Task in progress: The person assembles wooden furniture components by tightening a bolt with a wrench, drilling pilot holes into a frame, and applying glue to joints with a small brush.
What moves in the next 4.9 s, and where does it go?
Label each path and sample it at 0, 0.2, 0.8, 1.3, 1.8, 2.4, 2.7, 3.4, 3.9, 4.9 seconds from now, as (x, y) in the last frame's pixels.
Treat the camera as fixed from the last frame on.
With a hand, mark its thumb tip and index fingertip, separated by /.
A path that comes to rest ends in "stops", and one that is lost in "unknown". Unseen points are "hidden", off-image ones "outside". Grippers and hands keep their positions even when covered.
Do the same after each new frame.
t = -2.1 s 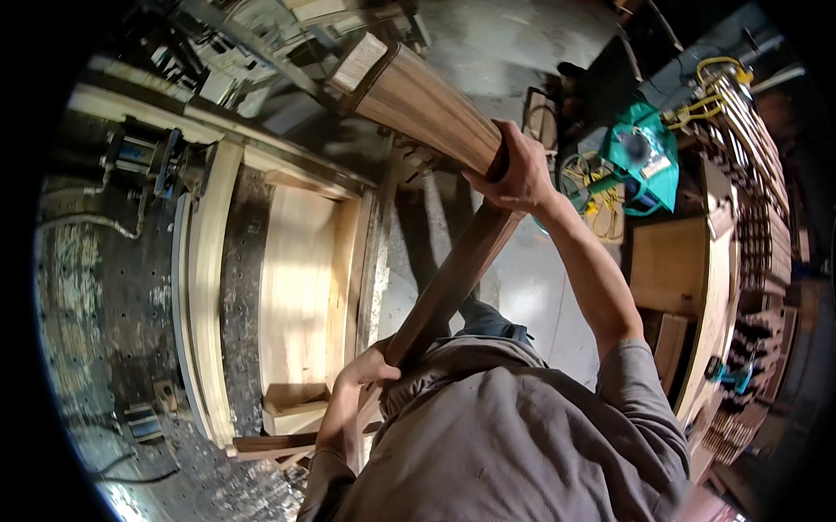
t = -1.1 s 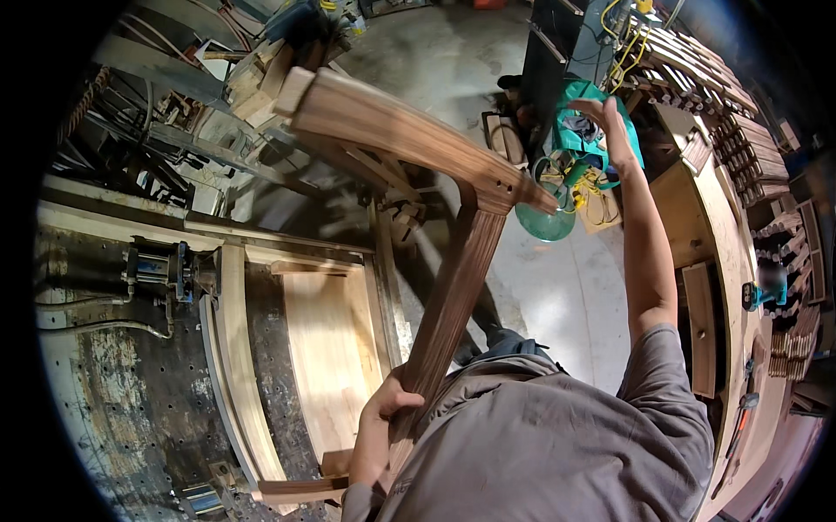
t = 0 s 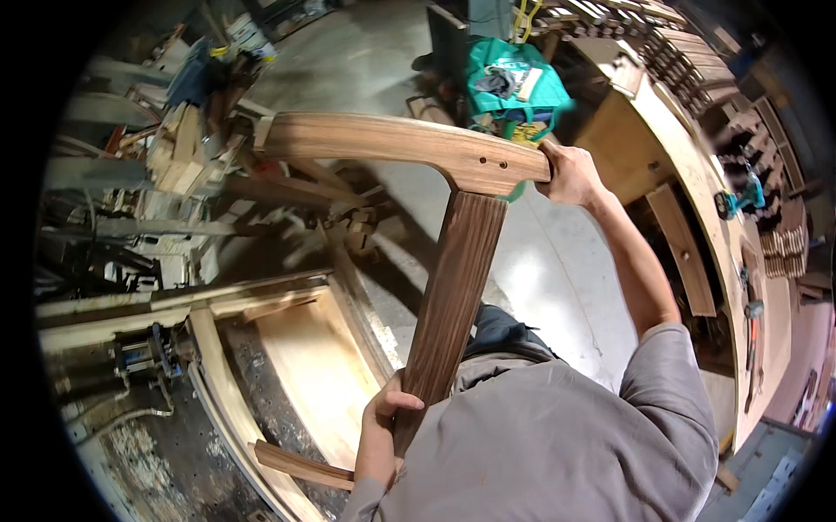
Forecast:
shaped wooden leg with mortise: (418, 142) (456, 139) (598, 125) (727, 191) (693, 165) (703, 162) stops
long curved wooden rail: (444, 313) (467, 312) (576, 264) (620, 250) (627, 192) (643, 194) (662, 212) (660, 217) (695, 169) (705, 162)
shaped wooden leg with mortise: (320, 472) (321, 460) (432, 367) (544, 252) (537, 138) (569, 70) (652, 84) (549, 93) (554, 135) (635, 155)
left hand: (412, 402)/(434, 366) (430, 397)/(452, 365) (551, 331)/(551, 307) (597, 288)/(599, 274) (608, 209)/(608, 200) (668, 212)/(663, 208) (677, 146)/(679, 120) (519, 42)/(514, 43) (522, 84)/(528, 92) (627, 129)/(626, 135)
right hand: (539, 182)/(547, 161) (570, 194)/(573, 175) (660, 204)/(666, 192) (711, 222)/(713, 227) (708, 209)/(715, 207) (684, 238)/(660, 212) (699, 250)/(682, 217) (710, 265)/(694, 233) (704, 205)/(706, 175) (707, 187)/(714, 173)

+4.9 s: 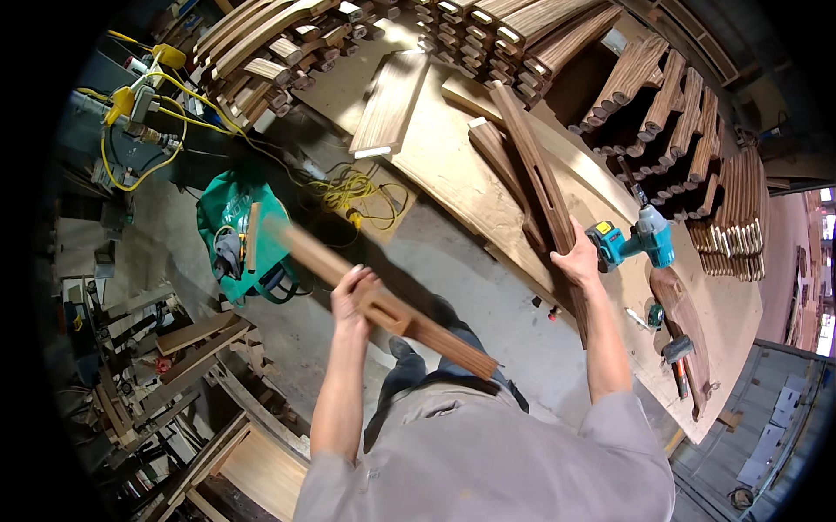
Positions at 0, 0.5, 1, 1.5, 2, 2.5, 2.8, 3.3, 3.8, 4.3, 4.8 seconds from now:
shaped wooden leg with mortise: (515, 183) (515, 183) (515, 183) (391, 276) (176, 380) (106, 289) (93, 246) (81, 217) (64, 249) (59, 294) (59, 333)
long curved wooden rail: (551, 202) (546, 194) (535, 199) (459, 223) (174, 346) (113, 272) (115, 215) (105, 177) (82, 194) (71, 254) (70, 303)
shaped wooden leg with mortise: (379, 303) (507, 235) (494, 232) (415, 291) (200, 374) (129, 290) (111, 251) (93, 221) (79, 255) (75, 299) (74, 338)
left hand: (356, 268)/(364, 269) (513, 218)/(515, 220) (510, 229)/(520, 224) (432, 298)/(449, 284) (198, 376)/(203, 350) (124, 282)/(135, 270) (106, 241)/(112, 234) (90, 212)/(95, 208) (78, 246)/(80, 245) (73, 292)/(74, 294) (72, 331)/(74, 334)
right hand: (556, 253)/(573, 214) (564, 235)/(564, 198) (560, 242)/(546, 216) (502, 317)/(498, 275) (230, 392)/(224, 339) (135, 288)/(139, 257) (131, 240)/(134, 213) (111, 193)/(119, 175) (92, 183)/(95, 182) (78, 241)/(80, 242) (74, 286)/(75, 290)

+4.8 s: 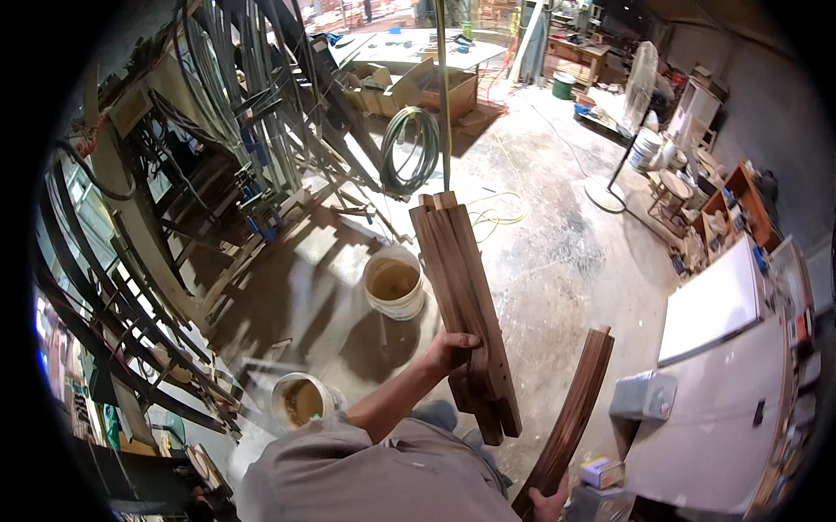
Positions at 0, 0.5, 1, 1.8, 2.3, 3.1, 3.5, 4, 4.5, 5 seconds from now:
shaped wooden leg with mortise: (479, 313) (535, 161) (513, 105) (456, 64) (433, 53) (422, 56) (408, 52) (391, 48) (364, 42) (334, 51)
long curved wooden rail: (571, 424) (607, 234) (590, 145) (511, 79) (461, 68) (453, 63) stops
shaped wooden leg with mortise: (453, 317) (522, 168) (508, 109) (455, 67) (432, 53) (421, 54) (409, 55) (388, 51) (360, 43) (331, 53)
left hand: (474, 342)/(491, 321) (542, 176)/(542, 168) (524, 114)/(516, 109) (462, 63)/(457, 67) (434, 51)/(428, 55) (412, 50)/(410, 55) (403, 50)/(404, 53) (385, 47)/(387, 51) (363, 41)/(365, 44) (336, 50)/(336, 53)
right hand: (533, 485)/(559, 460) (609, 270)/(613, 255) (604, 161)/(602, 154) (524, 81)/(521, 78) (474, 63)/(471, 59) (463, 57)/(462, 55) (439, 47)/(432, 46) (417, 51)/(410, 48) (386, 44)/(382, 43) (356, 42)/(357, 39)

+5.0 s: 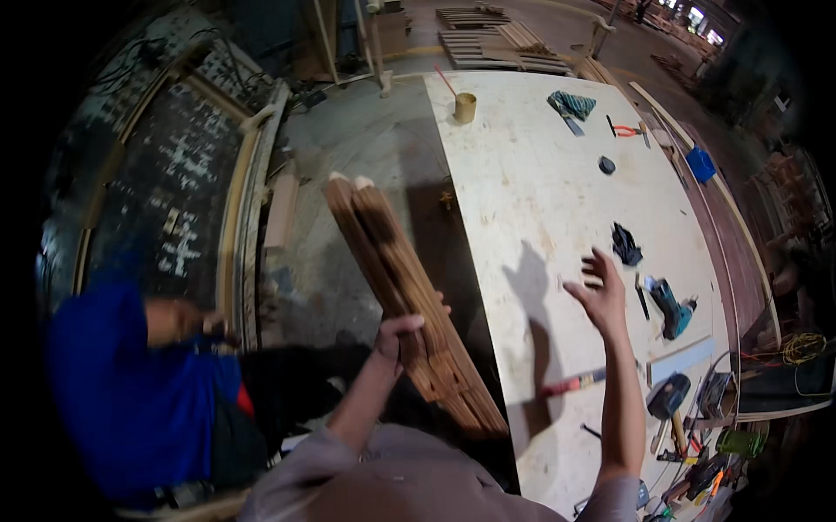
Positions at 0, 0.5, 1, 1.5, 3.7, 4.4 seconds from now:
shaped wooden leg with mortise: (421, 300) (375, 224) (407, 269) (481, 452) (564, 443) (560, 442)
shaped wooden leg with mortise: (396, 311) (355, 232) (388, 270) (458, 457) (546, 446) (543, 446)
small glue cup: (465, 108) (467, 105) (534, 211) (589, 514) (594, 468) (594, 468)
small red-handled brush: (448, 85) (446, 82) (531, 177) outside (647, 489) (634, 507)
left hand: (419, 321)/(434, 294) (373, 242)/(382, 231) (393, 267)/(409, 253) (466, 423)/(486, 410) (561, 442)/(556, 427) (558, 442)/(554, 428)
right hand: (566, 285)/(592, 248) (458, 112)/(486, 94) (515, 219)/(551, 197) (578, 513)/(605, 505) (622, 465)/(618, 468) (627, 485)/(623, 488)

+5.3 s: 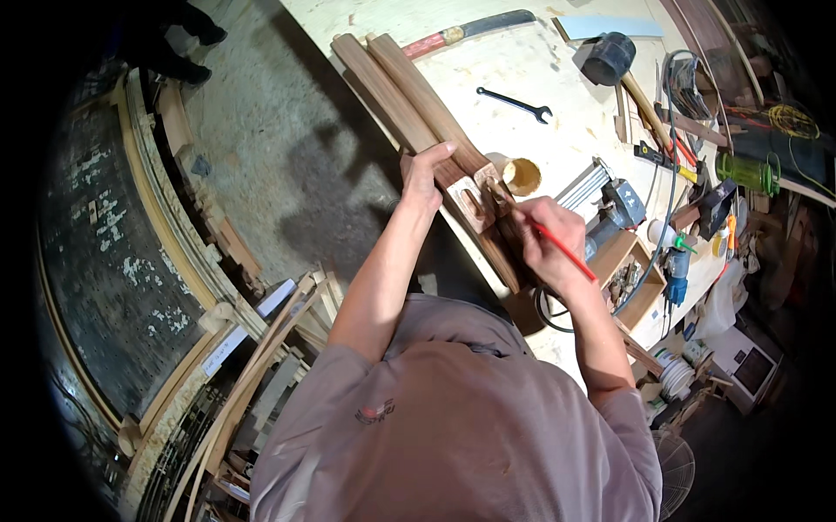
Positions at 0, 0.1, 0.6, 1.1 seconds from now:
small red-handled brush: (539, 230) (540, 224) (570, 217) (603, 222)
right hand: (523, 210)/(526, 210) (522, 210)/(528, 214) (538, 204)/(537, 218) (576, 202)/(574, 207)

